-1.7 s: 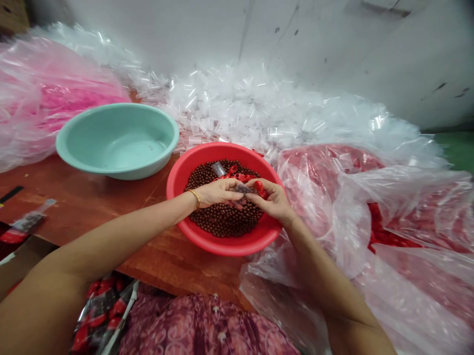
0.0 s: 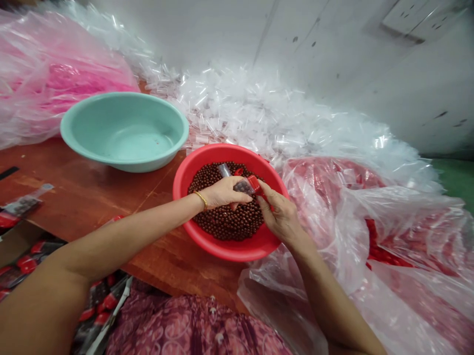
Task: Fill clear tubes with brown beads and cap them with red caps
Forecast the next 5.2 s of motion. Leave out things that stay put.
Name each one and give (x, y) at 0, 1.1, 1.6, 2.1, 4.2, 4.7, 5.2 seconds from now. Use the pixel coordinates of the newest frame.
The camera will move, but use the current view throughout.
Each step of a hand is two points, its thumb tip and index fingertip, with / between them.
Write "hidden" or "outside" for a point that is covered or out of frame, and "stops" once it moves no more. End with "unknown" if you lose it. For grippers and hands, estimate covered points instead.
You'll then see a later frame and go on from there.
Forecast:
clear plastic tube: (243, 186) (248, 209) (192, 191) hidden hidden hidden hidden
red cap: (254, 183) (256, 209) (204, 187) hidden hidden hidden hidden
clear plastic tube: (224, 171) (224, 171) (224, 171) (224, 171) (252, 190) (249, 190) (246, 198)
red cap: hidden hidden hidden hidden (270, 178) (258, 185) (254, 197)
left hand: (252, 199)/(251, 194) (245, 219)/(243, 215) (211, 199)/(205, 195) (95, 226)/(97, 225) (258, 202)/(257, 191) (253, 198)/(252, 196) (245, 205)/(244, 202)
right hand: (260, 199)/(252, 180) (255, 177)/(238, 170) (235, 169)/(224, 176) (230, 198)/(230, 202) (271, 187)/(260, 181) (264, 196)/(256, 177) (258, 208)/(249, 187)

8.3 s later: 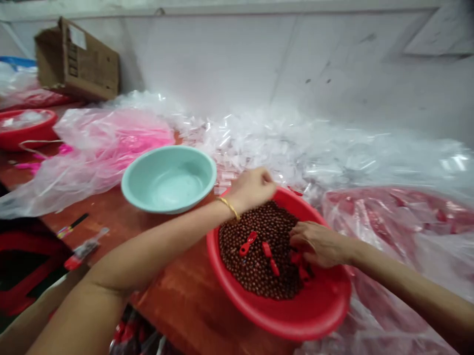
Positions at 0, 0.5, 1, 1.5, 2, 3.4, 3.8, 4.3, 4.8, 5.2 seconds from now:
bunch of clear plastic tubes: hidden (264, 165) (258, 166) (254, 188) (247, 209) stops
clear plastic tube: hidden hidden hidden hidden hidden hidden hidden (285, 253) (278, 239) (275, 234)
red cap: hidden hidden hidden hidden hidden (282, 245) (281, 230) (288, 228) (288, 242) (307, 228)
left hand: (278, 186)/(275, 192) (248, 149)/(249, 160) (263, 149)/(260, 157) (247, 203)/(251, 193) (251, 249)/(249, 245) (241, 268)/(239, 269) (283, 268)/(280, 272) (291, 272)/(291, 254) (288, 254)/(285, 238) (287, 247)/(285, 236)
right hand: (296, 247)/(294, 244) (295, 154)/(296, 163) (261, 153)/(257, 161) (260, 190)/(261, 176) (274, 255)/(275, 246) (293, 249)/(287, 244) (289, 238)/(284, 231) (285, 235)/(285, 228) (282, 245)/(282, 242) (308, 229)/(304, 235)

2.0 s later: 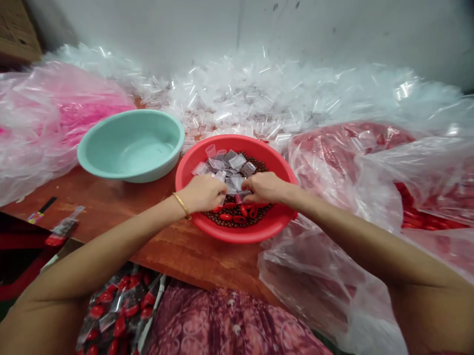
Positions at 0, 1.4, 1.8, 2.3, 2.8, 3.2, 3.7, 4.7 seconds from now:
clear plastic tube: hidden hidden hidden (247, 189) (238, 177) (238, 175) (240, 178) (237, 175)
red cap: hidden (252, 189) (250, 176) (254, 172) (254, 183) (263, 163) (260, 169) (258, 159)
left hand: (222, 195)/(222, 193) (217, 213)/(216, 214) (254, 207)/(252, 211) (252, 201)/(253, 189) (246, 186)/(245, 176) (247, 183)/(247, 175) (246, 187)/(249, 178) (242, 187)/(247, 175)
right hand: (245, 197)/(246, 191) (261, 190)/(257, 188) (256, 181)/(253, 178) (252, 178)/(253, 173) (250, 187)/(250, 185) (262, 162)/(264, 171) (249, 176)/(253, 176) (246, 166)/(245, 169)

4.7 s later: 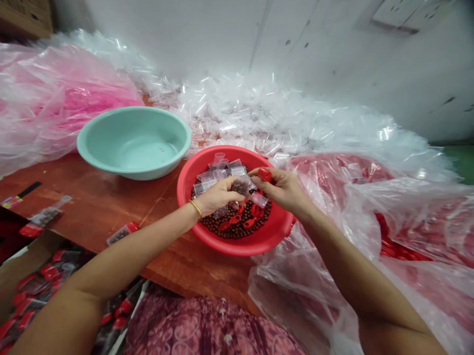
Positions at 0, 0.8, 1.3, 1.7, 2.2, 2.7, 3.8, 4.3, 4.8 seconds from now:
clear plastic tube: (241, 186) (240, 194) (240, 196) (242, 198) (240, 199) (243, 216) hidden hidden hidden
red cap: (264, 175) (251, 187) (248, 191) (250, 193) (247, 195) (250, 215) hidden hidden hidden
red cap: hidden hidden hidden hidden hidden hidden hidden (243, 209) (261, 176)
left hand: (244, 199)/(250, 188) (247, 204)/(250, 197) (245, 207)/(244, 200) (244, 207)/(244, 203) (241, 208)/(241, 206) (243, 224)/(243, 217) (209, 205)/(215, 210) (220, 219)/(216, 217) (255, 214)/(255, 215)
right hand: (252, 180)/(249, 182) (252, 190)/(245, 193) (251, 192)/(240, 182) (251, 194)/(244, 187) (248, 190)/(239, 193) (245, 175)/(228, 173) (240, 224)/(242, 224) (252, 210)/(249, 212) (259, 182)/(254, 186)

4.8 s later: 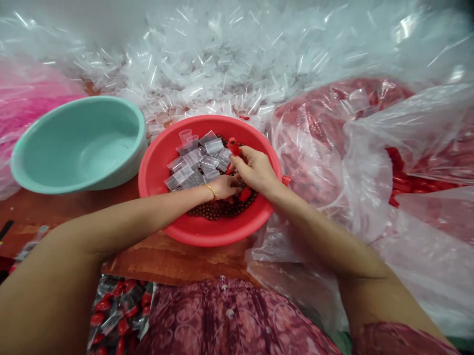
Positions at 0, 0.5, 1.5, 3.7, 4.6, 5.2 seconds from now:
clear plastic tube: (236, 182) (218, 169) (215, 174) hidden hidden hidden
red cap: (234, 148) (259, 137) (223, 163) hidden hidden hidden
red cap: hidden hidden hidden hidden (223, 181) (231, 152)
left hand: (242, 190)/(243, 191) (228, 181)/(228, 167) (224, 182)/(223, 172) (71, 280)/(75, 273) (189, 195)/(191, 194) (224, 205)/(220, 206)
right hand: (232, 156)/(230, 162) (246, 144)/(245, 146) (236, 172)/(223, 155) (234, 201)/(237, 201) (225, 186)/(230, 187) (229, 160)/(229, 165)

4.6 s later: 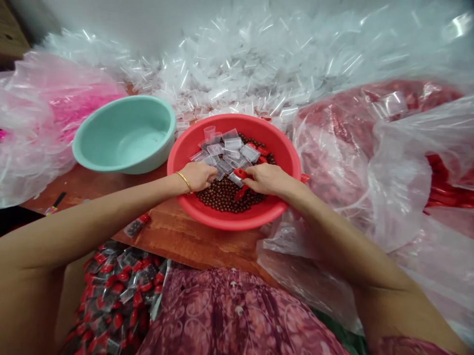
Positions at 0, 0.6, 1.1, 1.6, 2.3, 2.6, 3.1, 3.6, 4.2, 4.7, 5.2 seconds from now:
clear plastic tube: hidden (241, 175) (258, 172) (239, 161) (242, 170) (238, 162) (236, 161) (238, 162) (241, 186) (186, 185) hidden
red cap: (241, 175) (251, 146) (280, 125) (269, 132) (251, 151) (247, 152) (241, 151) (245, 157) (248, 183) (196, 178) hidden
left hand: (208, 184)/(209, 184) (239, 198)/(235, 199) (263, 176)/(262, 166) (241, 154)/(241, 153) (237, 181)/(244, 174) (245, 171)/(244, 161) (248, 168)/(242, 164) (247, 171)/(240, 170) (242, 195)/(240, 191) (200, 191)/(197, 189) (121, 225)/(126, 223)
right hand: (242, 179)/(246, 182) (248, 154)/(248, 159) (272, 128)/(259, 135) (257, 141)/(258, 151) (245, 160)/(244, 159) (253, 153)/(244, 148) (247, 156)/(237, 145) (249, 146)/(241, 156) (239, 142)/(224, 149) unknown

